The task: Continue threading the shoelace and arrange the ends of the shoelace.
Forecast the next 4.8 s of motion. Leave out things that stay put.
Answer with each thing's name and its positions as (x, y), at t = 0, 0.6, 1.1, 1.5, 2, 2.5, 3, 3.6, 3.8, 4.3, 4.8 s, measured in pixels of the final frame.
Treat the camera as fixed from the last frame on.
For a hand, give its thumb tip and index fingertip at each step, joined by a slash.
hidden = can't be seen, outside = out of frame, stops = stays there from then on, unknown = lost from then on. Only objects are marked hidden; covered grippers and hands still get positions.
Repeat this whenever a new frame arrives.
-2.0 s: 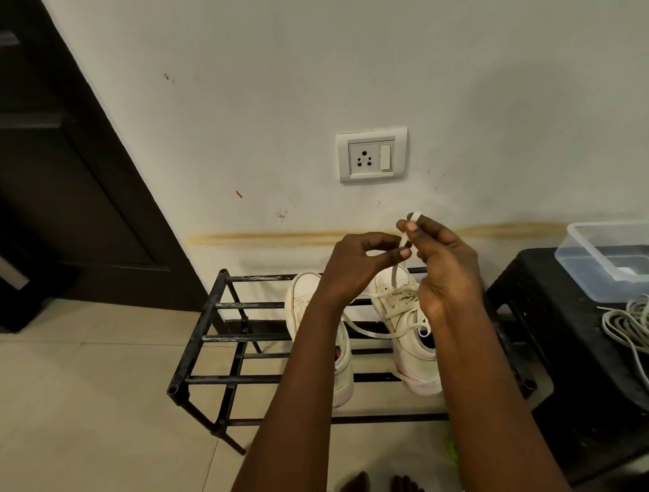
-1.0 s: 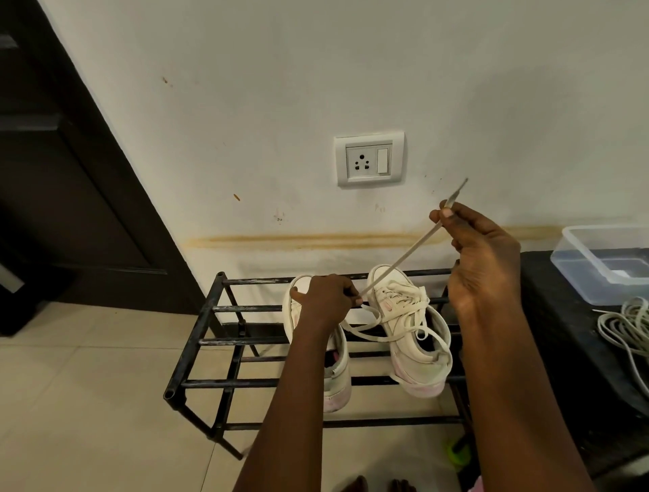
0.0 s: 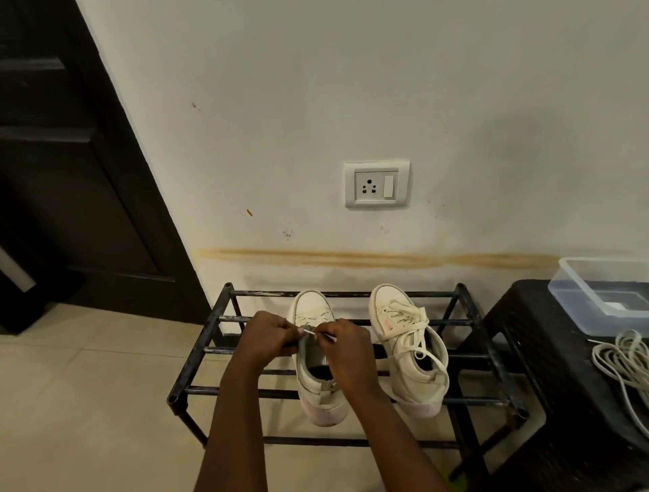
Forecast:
white shoelace: (315, 329) (311, 327) (309, 322) (319, 324) (291, 328) (311, 325) (300, 326) (303, 326) (314, 324) stops
left hand: (299, 333)/(301, 335) (301, 331)/(302, 334) (295, 332)/(300, 335) (276, 315)/(284, 314) (186, 315)/(182, 309) (295, 323)/(298, 315) (264, 316)/(271, 317) (195, 316)/(189, 305) (291, 314)/(299, 308) (306, 337)/(310, 333) (309, 331)/(308, 331)
right hand: (317, 328)/(315, 320) (311, 325)/(311, 323) (310, 328)/(310, 321) (339, 320)/(334, 306) (365, 306)/(358, 300) (331, 320)/(340, 324) (341, 328)/(344, 328) (342, 337)/(348, 340) (339, 347)/(344, 348) (329, 323)/(332, 299) (327, 336)/(326, 328)

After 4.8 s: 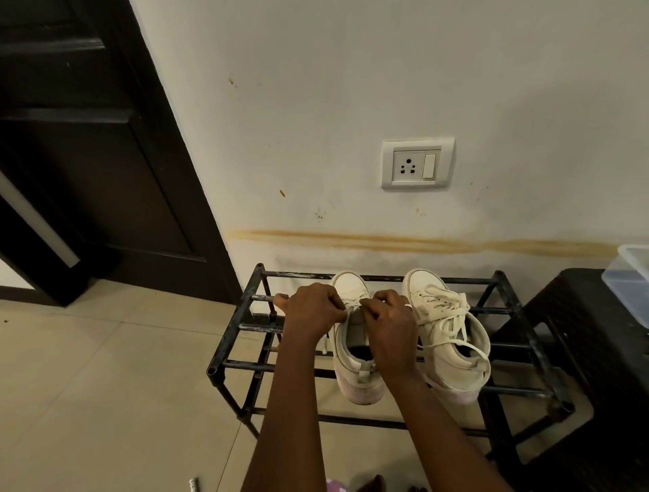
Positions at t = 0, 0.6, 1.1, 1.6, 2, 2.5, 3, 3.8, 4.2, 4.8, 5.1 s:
white shoelace: (352, 303) (353, 304) (354, 303) (355, 305) (355, 304) (351, 302) (343, 203) outside outside (353, 305) (353, 304)
left hand: (344, 312)/(344, 312) (324, 296)/(326, 298) (337, 306)/(335, 324) (330, 312)/(329, 316) (342, 306)/(337, 312) (329, 276)/(335, 278) (320, 64)/(338, 48) outside outside (274, 86)/(268, 100) (322, 254)/(321, 265)
right hand: (362, 318)/(361, 310) (371, 309)/(376, 297) (372, 294)/(365, 323) (385, 308)/(385, 310) (373, 305)/(372, 307) (377, 267)/(374, 272) (400, 23)/(399, 29) outside outside (454, 93)/(441, 98) (392, 250)/(386, 244)

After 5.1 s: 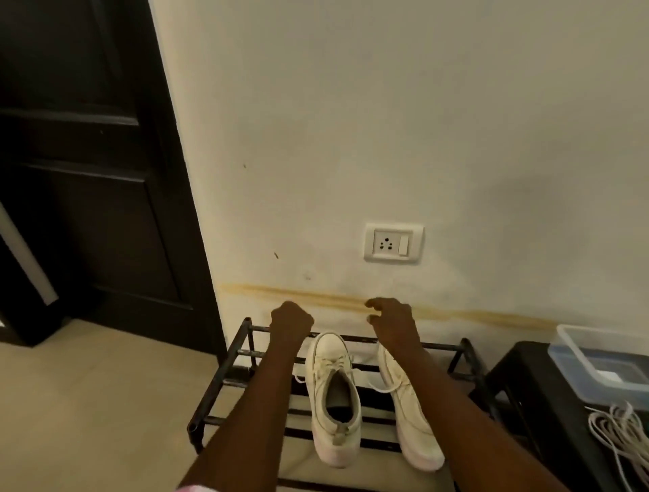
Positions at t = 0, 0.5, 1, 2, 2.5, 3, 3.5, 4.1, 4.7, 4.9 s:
white shoelace: (334, 366) (339, 363) (341, 355) (340, 356) (338, 362) (340, 360) (334, 354) (319, 361) (340, 363) (337, 364)
left hand: (308, 317)/(307, 327) (326, 364)/(329, 361) (339, 355)/(346, 354) (336, 348)/(337, 335) (333, 368)/(331, 348) (336, 367)/(340, 353) (326, 323)/(341, 332) (203, 338)/(227, 335) (344, 373)/(341, 359) (329, 361)/(328, 356)
right hand: (370, 318)/(365, 311) (346, 363)/(341, 369) (335, 323)/(337, 323) (340, 360)/(345, 354) (341, 357)/(337, 351) (342, 355)/(336, 362) (341, 355)/(333, 361) (345, 355)/(339, 362) stops

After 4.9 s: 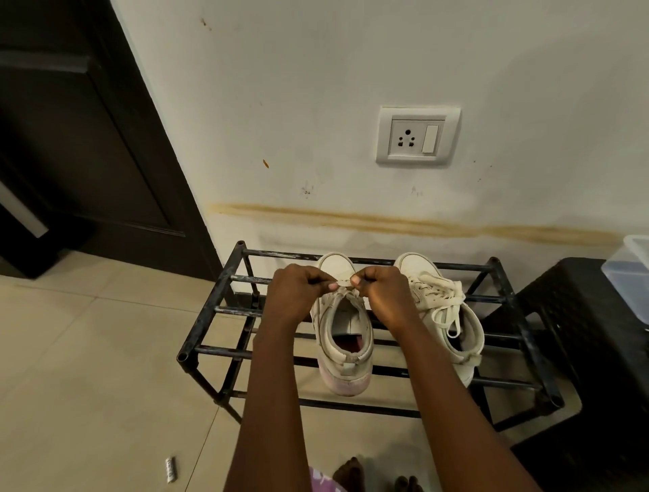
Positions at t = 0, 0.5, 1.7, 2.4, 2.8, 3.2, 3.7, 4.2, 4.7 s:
white shoelace: (344, 287) (342, 292) (358, 281) (358, 273) (348, 279) (361, 287) (350, 281) (365, 291) (350, 281)
left hand: (334, 284)/(334, 279) (313, 298)/(318, 297) (355, 279)/(366, 272) (363, 277)/(365, 287) (355, 284)/(360, 283) (353, 276)/(361, 277) (348, 273)/(358, 272) (350, 271)/(357, 267) (349, 277)/(356, 279)
right hand: (353, 276)/(347, 283) (379, 285)/(370, 291) (354, 261)/(350, 262) (358, 248)/(357, 266) (350, 283)/(353, 294) (424, 273)/(424, 268) (349, 279)/(346, 267) (388, 285)/(402, 290) (357, 274)/(354, 272)

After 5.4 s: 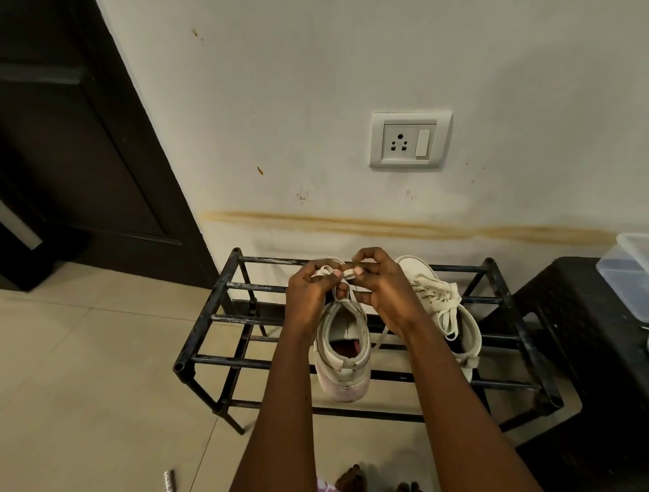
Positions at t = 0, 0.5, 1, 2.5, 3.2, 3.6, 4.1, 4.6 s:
white shoelace: (343, 278) (340, 281) (342, 285) (344, 296) (341, 300) (345, 302) (346, 297) (348, 287)
left hand: (341, 276)/(341, 267) (343, 273)/(346, 266) (339, 280)/(340, 283) (326, 303)/(336, 306) (314, 291)/(323, 288) (317, 312)/(321, 313) (300, 265)/(319, 278) (337, 257)/(347, 263)
right hand: (352, 272)/(350, 266) (349, 281)/(343, 276) (356, 281)/(344, 275) (366, 281)/(356, 280) (375, 287)/(366, 286) (377, 313)/(369, 316) (386, 293)/(381, 291) (358, 265)/(354, 257)

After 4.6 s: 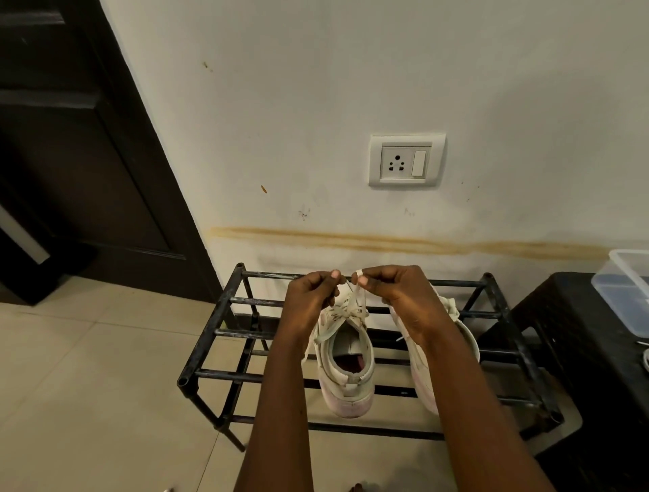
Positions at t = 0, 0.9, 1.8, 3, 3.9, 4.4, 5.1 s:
left hand: (337, 273)/(347, 279) (358, 281)/(360, 299) (346, 281)/(353, 294) (345, 299)/(347, 293) (336, 286)/(347, 290) (324, 289)/(334, 300) (309, 299)/(323, 307)
right hand: (358, 281)/(353, 273) (351, 273)/(351, 271) (366, 285)/(366, 278) (359, 298)/(352, 297) (352, 300)/(347, 300) (374, 299)/(366, 304) (379, 306)/(376, 309)

